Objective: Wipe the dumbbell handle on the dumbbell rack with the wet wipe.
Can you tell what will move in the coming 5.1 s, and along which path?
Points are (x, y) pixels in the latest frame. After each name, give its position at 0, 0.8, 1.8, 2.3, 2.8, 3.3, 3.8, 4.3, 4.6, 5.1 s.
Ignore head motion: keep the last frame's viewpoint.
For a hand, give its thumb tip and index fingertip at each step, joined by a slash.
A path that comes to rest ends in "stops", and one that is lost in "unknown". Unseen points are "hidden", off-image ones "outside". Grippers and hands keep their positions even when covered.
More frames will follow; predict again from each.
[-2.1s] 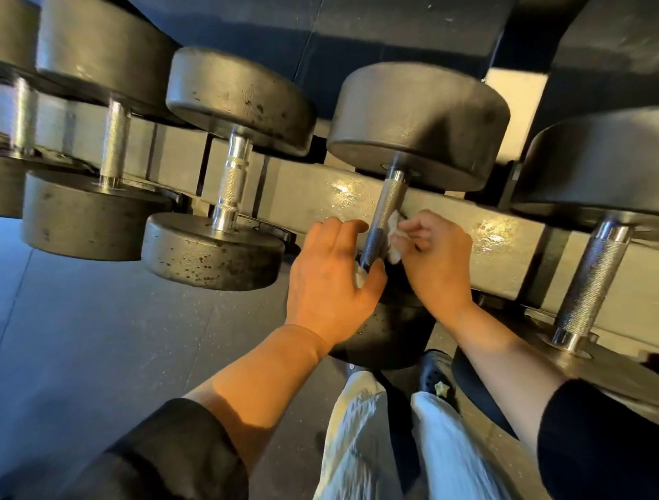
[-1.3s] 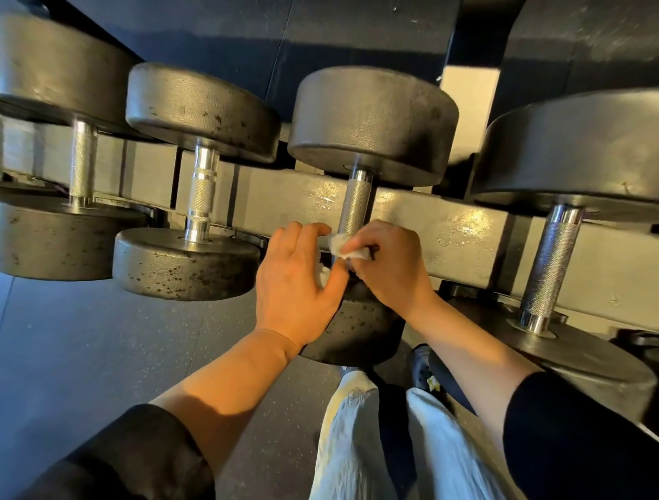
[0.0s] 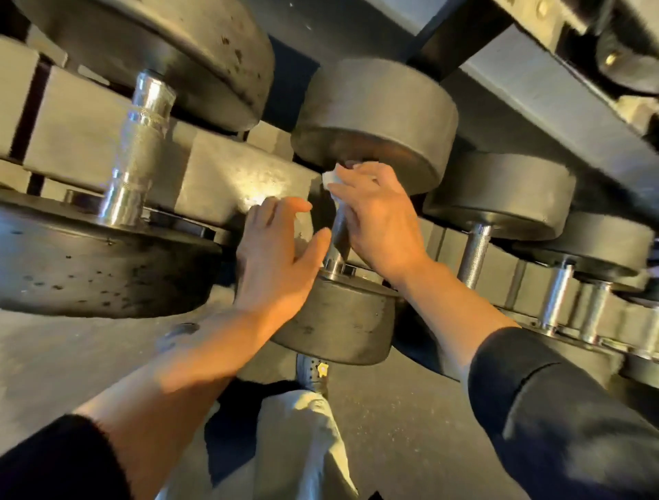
white wet wipe: (332, 180) (335, 184) (375, 197) (369, 236) (338, 204) (188, 149) (149, 177) (154, 118) (139, 190) (121, 161)
crumpled white tissue wad: (301, 243) (276, 233) (313, 243) (332, 248) (316, 243) (209, 222) (75, 196) (70, 193) stops
left hand: (328, 229)/(308, 208) (284, 231)/(277, 209) (361, 240)/(342, 217) (361, 242)/(343, 220) (344, 226)/(323, 196) (120, 158)/(87, 123) (112, 167)/(84, 138) (106, 165)/(82, 135) stops
right hand: (350, 207)/(330, 186) (360, 214)/(340, 193) (375, 200)/(376, 182) (364, 247)/(372, 220) (339, 212)/(341, 188) (194, 145)/(188, 123) (147, 177)/(136, 160) (167, 123)/(155, 100) (139, 188)/(122, 171) (134, 180)/(115, 156)

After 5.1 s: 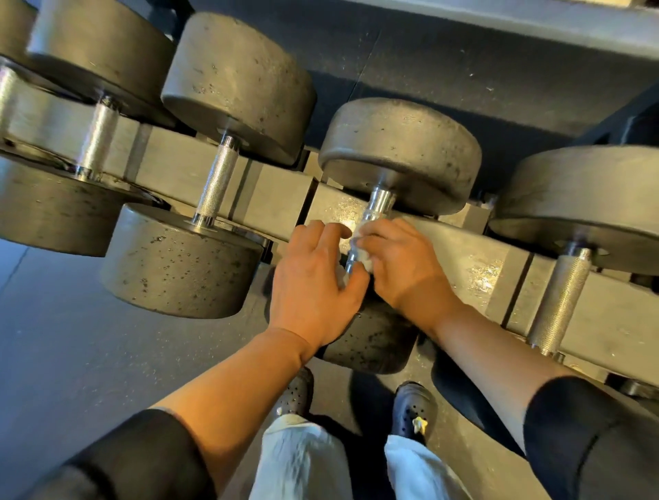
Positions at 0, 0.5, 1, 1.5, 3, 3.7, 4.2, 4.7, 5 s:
white wet wipe: (360, 247) (359, 232) (357, 204) (350, 230) (382, 269) (301, 195) (243, 168) (217, 195) (221, 165)
crumpled white tissue wad: (341, 274) (321, 249) (311, 244) (301, 243) (330, 246) (248, 215) (154, 215) stops
left hand: (362, 257)/(347, 236) (348, 243)/(339, 220) (322, 244)/(321, 223) (308, 241)/(305, 221) (353, 251)/(353, 220) (273, 205)/(267, 169) (173, 198)/(178, 174) (167, 200)/(178, 169) (168, 195)/(179, 174)
right hand: (367, 260)/(357, 244) (372, 246)/(356, 225) (370, 228)/(350, 212) (361, 255)/(349, 241) (382, 275)/(378, 258) (311, 199)/(303, 177) (250, 164)/(246, 156) (213, 207)/(212, 187) (217, 170)/(220, 153)

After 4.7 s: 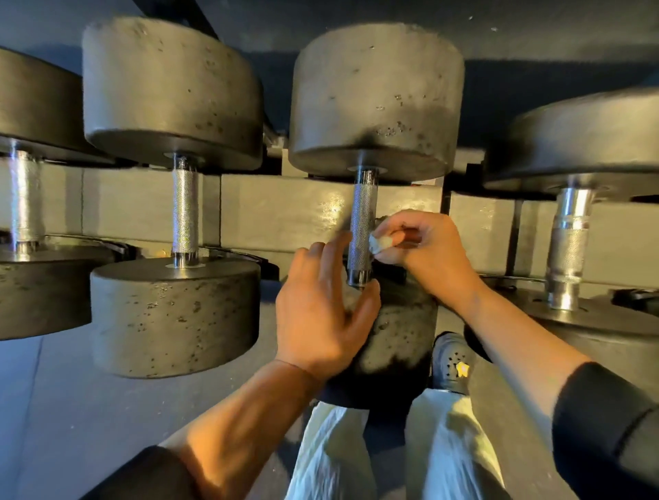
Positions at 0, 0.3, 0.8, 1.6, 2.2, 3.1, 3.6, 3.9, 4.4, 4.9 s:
white wet wipe: (380, 243) (385, 209) (365, 261) (366, 257) (350, 222) (341, 230) (362, 232) (363, 226) (211, 208) (194, 179)
crumpled white tissue wad: (351, 296) (351, 297) (350, 298) (351, 293) (336, 282) (315, 273) (312, 273) (315, 273) (228, 270) (137, 268)
left hand: (376, 277)/(350, 230) (374, 270)/(350, 235) (368, 271)/(346, 235) (372, 269)/(350, 242) (350, 269)/(332, 237) (317, 264)/(316, 239) (316, 263)/(316, 235) (324, 263)/(309, 231) (154, 248)/(144, 222) (142, 244)/(138, 221)
right hand: (376, 258)/(373, 237) (380, 216)/(380, 195) (364, 270)/(359, 255) (379, 271)/(356, 263) (376, 248)/(352, 236) (365, 251)/(347, 247) (380, 245)/(358, 237) (373, 238)/(356, 228) (218, 208)/(202, 193) (194, 181)/(189, 171)

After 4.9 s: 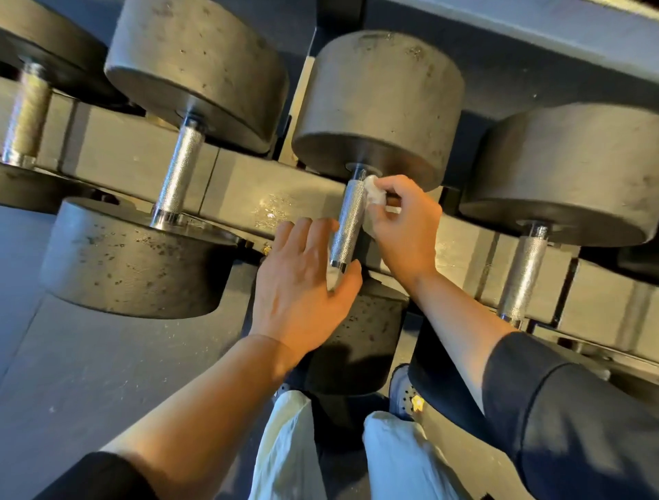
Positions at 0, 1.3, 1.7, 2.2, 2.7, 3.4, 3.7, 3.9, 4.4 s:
white wet wipe: (374, 196) (334, 183) (328, 231) (333, 196) (360, 220) (373, 226) (368, 253) (367, 260) (269, 178)
crumpled white tissue wad: (333, 276) (319, 266) (288, 282) (285, 278) (287, 290) (328, 284) (327, 282) (325, 281) (166, 185)
left hand: (357, 255)/(335, 228) (338, 245)/(321, 201) (313, 276)/(307, 233) (309, 279)/(297, 232) (307, 277)/(292, 232) (361, 264)/(345, 236) (359, 261)/(343, 233) (361, 262)/(344, 232) (221, 195)/(208, 165)
right hand: (372, 197)/(371, 187) (350, 198)/(333, 184) (350, 254)/(321, 250) (346, 210)/(338, 221) (376, 234)/(358, 217) (369, 230)/(376, 210) (363, 259)/(365, 233) (363, 264)/(362, 245) (270, 183)/(261, 160)

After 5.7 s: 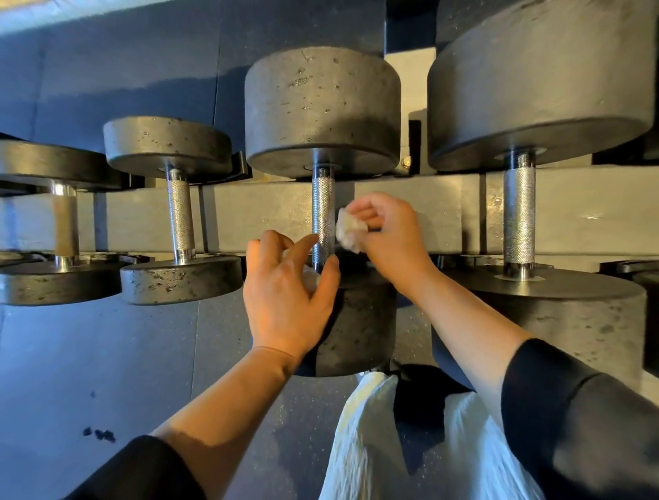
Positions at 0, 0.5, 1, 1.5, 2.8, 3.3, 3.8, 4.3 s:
white wet wipe: (350, 230) (339, 241) (328, 193) (318, 181) (311, 249) (281, 190) (302, 218) (308, 261)
crumpled white tissue wad: (310, 278) (309, 279) (313, 279) (276, 278) (269, 292) (273, 291) (269, 282) hidden
left hand: (333, 251)/(314, 232) (330, 249)/(313, 233) (329, 248)/(314, 233) (291, 246)/(259, 206) (278, 265)/(277, 243) (276, 268)/(270, 240) (264, 265)/(272, 237) (265, 266)/(271, 239)
right hand: (345, 236)/(343, 212) (327, 239)/(325, 231) (330, 199)/(320, 183) (318, 185)/(310, 172) (324, 262)/(303, 247) (303, 204)/(286, 197) (320, 230)/(304, 221) (331, 262)/(308, 262)

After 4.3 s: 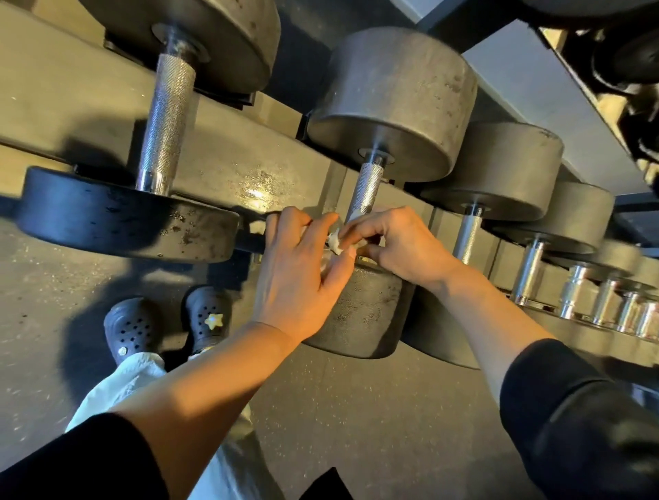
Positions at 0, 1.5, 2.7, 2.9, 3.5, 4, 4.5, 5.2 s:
white wet wipe: (336, 241) (188, 125) (172, 99) (177, 179) (119, 131) (119, 71) (128, 135) outside
crumpled white tissue wad: hidden (114, 175) (110, 172) (109, 173) (66, 157) (74, 169) (76, 174) hidden
left hand: (348, 242)/(328, 211) (148, 139)/(137, 111) (147, 139)/(124, 99) (149, 135)/(116, 95) (90, 117)/(55, 77) (84, 138)/(85, 107) (77, 134)/(91, 106) outside
right hand: (365, 250)/(340, 243) (181, 144)/(174, 122) (178, 124)/(169, 93) (178, 190)/(163, 172) (165, 144)/(130, 147) (139, 85)/(142, 91) (161, 155)/(139, 142) outside

